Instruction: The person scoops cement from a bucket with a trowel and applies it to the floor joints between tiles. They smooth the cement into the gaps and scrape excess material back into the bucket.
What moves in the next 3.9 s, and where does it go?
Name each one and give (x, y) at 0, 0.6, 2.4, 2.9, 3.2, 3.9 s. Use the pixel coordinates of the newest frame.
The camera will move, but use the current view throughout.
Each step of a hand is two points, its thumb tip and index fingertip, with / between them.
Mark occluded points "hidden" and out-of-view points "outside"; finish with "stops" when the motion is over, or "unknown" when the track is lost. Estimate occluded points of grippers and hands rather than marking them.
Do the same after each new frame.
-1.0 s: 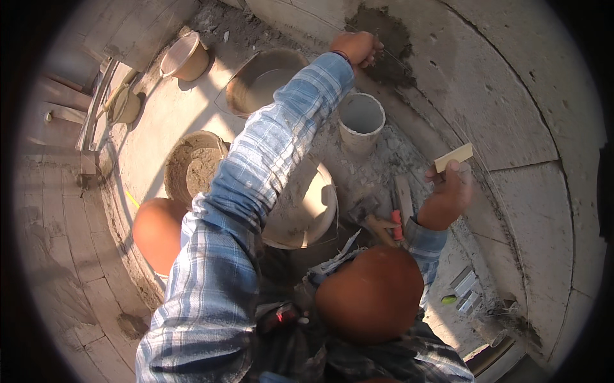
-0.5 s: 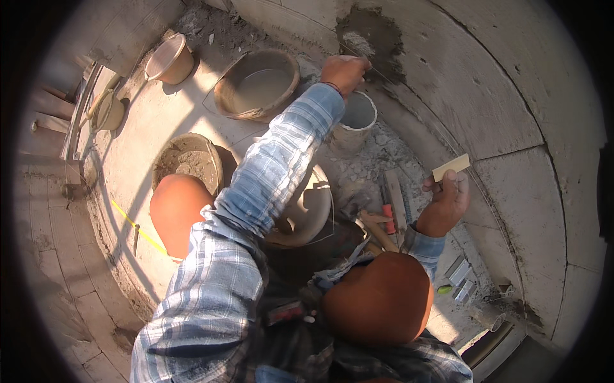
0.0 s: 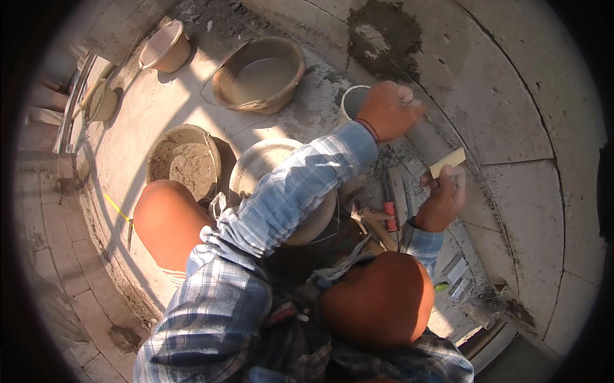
small beige rectangular tile piece: (447, 162) (422, 96) (372, 48) stops
left hand: (418, 108)/(401, 117) (410, 85)/(416, 100) (365, 50)/(367, 51) (368, 48)/(365, 47) (374, 44)/(370, 47) (372, 49)/(371, 50)
right hand: (447, 165)/(438, 166) (427, 99)/(406, 104) (446, 116)/(449, 106) (444, 117)/(447, 108) stops

